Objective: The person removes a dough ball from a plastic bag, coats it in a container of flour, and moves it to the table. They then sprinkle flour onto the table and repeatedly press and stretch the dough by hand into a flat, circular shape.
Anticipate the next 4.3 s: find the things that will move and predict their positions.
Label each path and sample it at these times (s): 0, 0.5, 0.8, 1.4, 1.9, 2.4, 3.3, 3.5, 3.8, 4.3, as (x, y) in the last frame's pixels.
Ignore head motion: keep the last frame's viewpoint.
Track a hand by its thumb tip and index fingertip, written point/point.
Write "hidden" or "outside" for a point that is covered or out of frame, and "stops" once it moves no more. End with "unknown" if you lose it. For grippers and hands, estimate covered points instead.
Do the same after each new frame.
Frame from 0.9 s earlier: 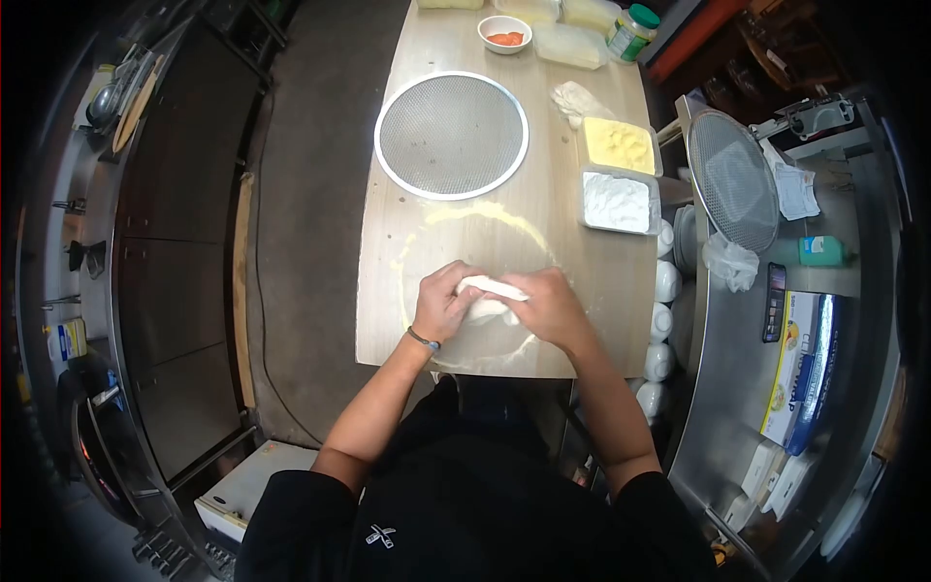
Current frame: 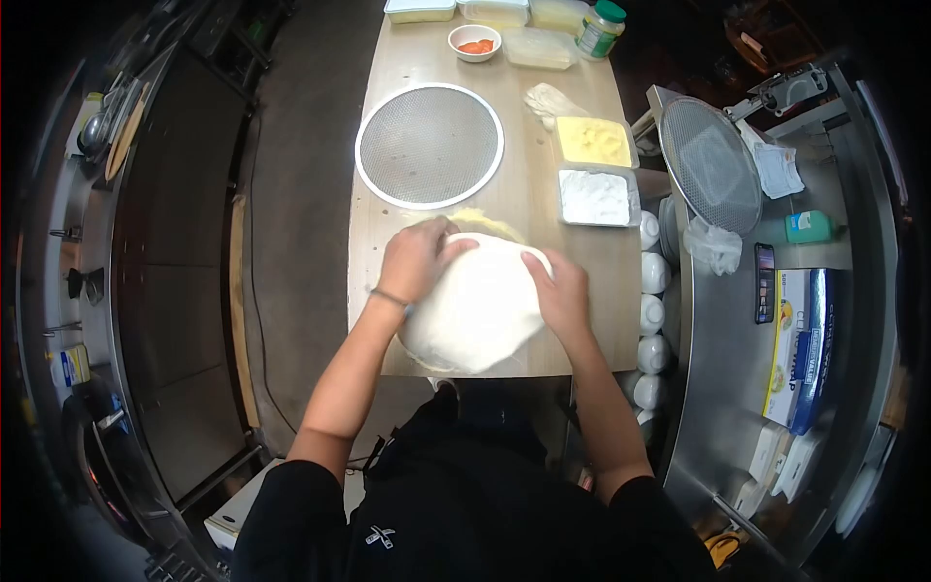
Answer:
left hand: (473, 241)/(451, 232) (461, 266)/(447, 257) (468, 280)/(463, 278) (429, 293)/(429, 290) (441, 231)/(430, 218) (473, 266)/(459, 232) (469, 271)/(467, 258) (452, 253)/(449, 250) (443, 270)/(425, 266) (448, 267)/(426, 255)
right hand: (525, 252)/(531, 248) (460, 261)/(460, 220) (473, 293)/(478, 281) (499, 305)/(513, 293) (510, 262)/(518, 259) (477, 302)/(489, 273) (473, 267)/(474, 239) (470, 270)/(477, 263) (479, 280)/(490, 265) (488, 282)/(503, 268)

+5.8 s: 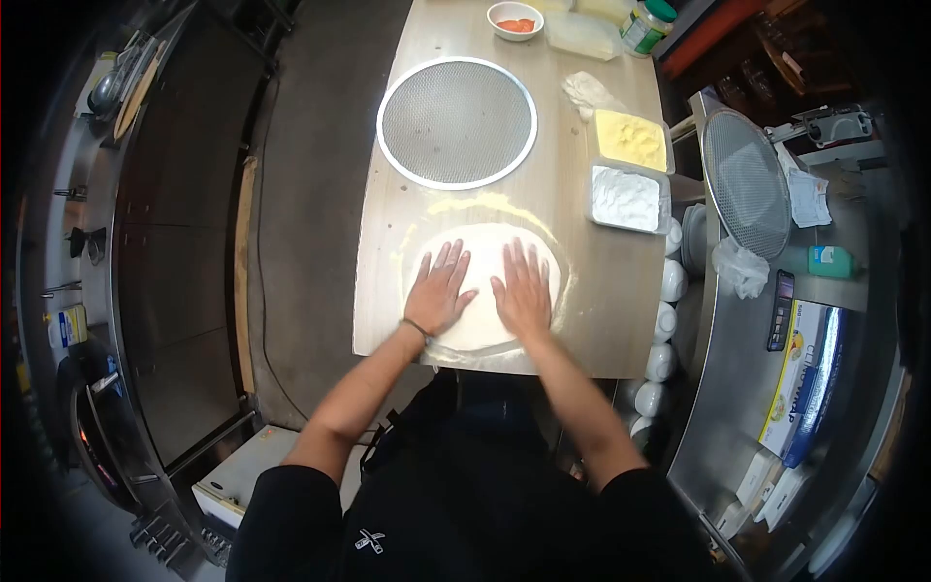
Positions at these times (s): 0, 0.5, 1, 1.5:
left hand: (470, 284)/(464, 248) (478, 285)/(460, 254) (482, 304)/(473, 264) (491, 268)/(463, 220)
right hand: (491, 275)/(507, 241) (482, 285)/(504, 255) (492, 285)/(509, 256) (506, 278)/(541, 248)

